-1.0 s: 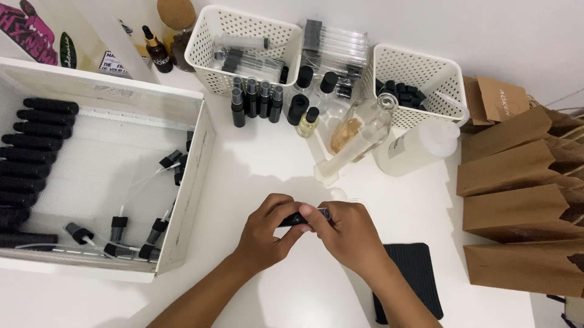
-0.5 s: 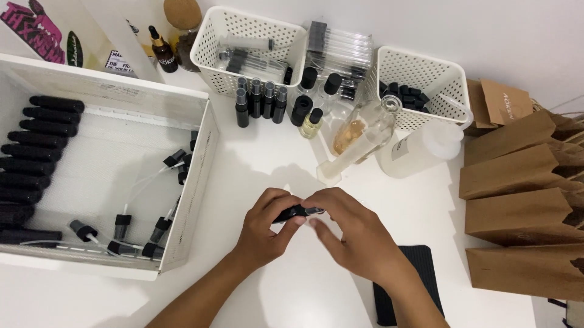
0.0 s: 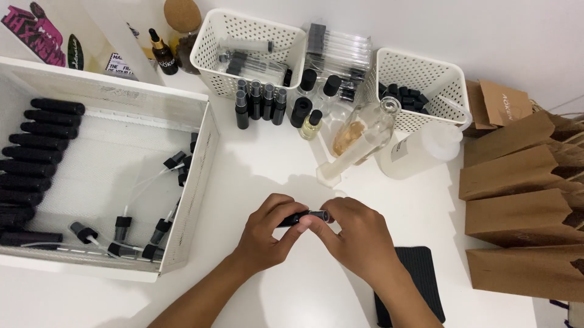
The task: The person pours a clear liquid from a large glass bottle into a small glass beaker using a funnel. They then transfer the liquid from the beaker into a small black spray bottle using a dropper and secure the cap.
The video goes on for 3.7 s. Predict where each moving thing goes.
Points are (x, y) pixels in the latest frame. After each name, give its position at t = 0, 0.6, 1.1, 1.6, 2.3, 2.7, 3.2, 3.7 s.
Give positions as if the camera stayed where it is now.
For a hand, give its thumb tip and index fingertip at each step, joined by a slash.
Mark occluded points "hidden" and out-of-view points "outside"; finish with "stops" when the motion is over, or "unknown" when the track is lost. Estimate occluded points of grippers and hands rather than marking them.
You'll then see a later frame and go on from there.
small black spray bottle: (301, 217) (303, 223) (302, 219) (306, 222) (301, 212) (279, 183) (256, 143) (260, 124)
left hand: (306, 222)/(304, 210) (307, 228)/(308, 213) (300, 225)/(310, 207) (306, 230)/(318, 210) (300, 213)/(299, 203) (283, 191)/(277, 171) (263, 151)/(260, 140) (263, 136)/(254, 126)
right hand: (307, 221)/(328, 220) (308, 220)/(330, 224) (312, 224)/(319, 213) (319, 227)/(318, 211) (305, 220)/(314, 205) (351, 225)/(396, 192) (391, 210)/(396, 193) (382, 213)/(387, 196)

